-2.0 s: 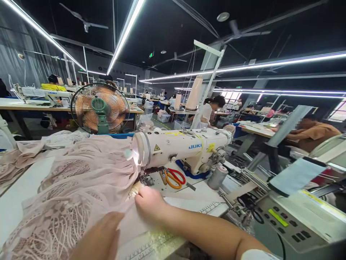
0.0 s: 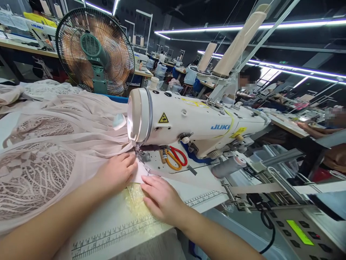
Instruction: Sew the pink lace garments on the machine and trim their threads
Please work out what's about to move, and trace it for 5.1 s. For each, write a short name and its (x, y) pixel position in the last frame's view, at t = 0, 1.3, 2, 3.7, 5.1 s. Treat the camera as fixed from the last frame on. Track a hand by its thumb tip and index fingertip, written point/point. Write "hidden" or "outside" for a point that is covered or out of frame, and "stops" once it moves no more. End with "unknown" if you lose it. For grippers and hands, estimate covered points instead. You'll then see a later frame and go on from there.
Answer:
pink lace bra: (38, 181) (42, 181) (39, 178) (24, 212) (36, 181)
left hand: (132, 173)/(135, 167) (120, 176)/(133, 173) (117, 168)/(130, 161) (18, 167)/(21, 173) (124, 168)/(128, 167)
right hand: (145, 198)/(139, 188) (142, 203)/(137, 194) (142, 205)/(138, 197) (175, 205)/(169, 206) (104, 211)/(114, 201)

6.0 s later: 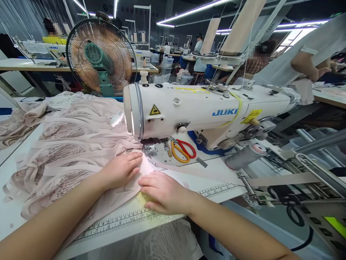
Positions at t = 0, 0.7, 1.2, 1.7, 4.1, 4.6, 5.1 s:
pink lace bra: (64, 173) (63, 170) (64, 168) (69, 166) (68, 151) (65, 152) (64, 157)
pink lace bra: (154, 243) (154, 243) (154, 243) (154, 243) (154, 243) (154, 243) outside
left hand: (138, 167)/(143, 160) (138, 167)/(143, 159) (139, 169)/(143, 159) (137, 164)/(139, 155) (94, 154)/(90, 140) (93, 156)/(90, 142) (82, 155)/(82, 145)
right hand: (143, 207)/(142, 194) (145, 199)/(145, 191) (149, 186)/(147, 182) (148, 186)/(146, 179) unknown

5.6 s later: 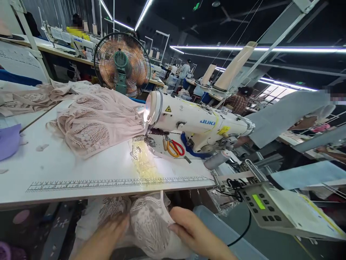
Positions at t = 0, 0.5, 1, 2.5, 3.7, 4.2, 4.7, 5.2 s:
pink lace bra: (132, 222) (85, 177) (74, 153) (71, 148) (70, 146) (69, 144) (69, 146) (78, 148)
right hand: (170, 225)/(173, 232) (147, 164)/(143, 159) (141, 154)/(140, 156) (144, 171)/(144, 158) (153, 168)/(148, 165) (152, 169)/(148, 166) (152, 169)/(147, 166) (124, 192)/(122, 181)

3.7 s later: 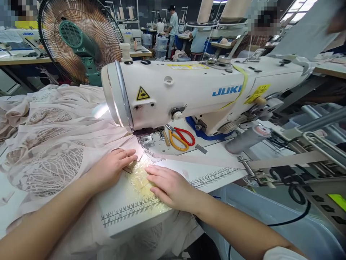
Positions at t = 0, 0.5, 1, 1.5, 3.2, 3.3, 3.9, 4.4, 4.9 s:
pink lace bra: (55, 177) (53, 174) (53, 176) (57, 181) (65, 178) (62, 177) (57, 180) (59, 176) (59, 172)
left hand: (122, 161)/(138, 158) (120, 156)/(135, 155) (118, 154)/(133, 152) (117, 152)/(126, 148) unknown
right hand: (152, 188)/(146, 182) (152, 189)/(145, 184) (151, 189)/(144, 184) (111, 253)/(108, 230) (122, 196)/(117, 174) (124, 193)/(119, 171) (137, 188)/(134, 169) (138, 186)/(136, 167) (139, 182)/(137, 164)

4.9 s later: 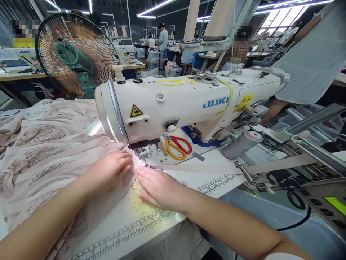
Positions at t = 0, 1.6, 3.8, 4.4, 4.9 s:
pink lace bra: (51, 194) hidden (13, 174) stops
pink lace bra: (170, 246) outside (29, 230) (40, 210) (41, 206)
right hand: (138, 197)/(136, 177) (179, 227)/(175, 222) (142, 194)/(133, 185) (149, 201)/(144, 185) (145, 198)/(142, 185)

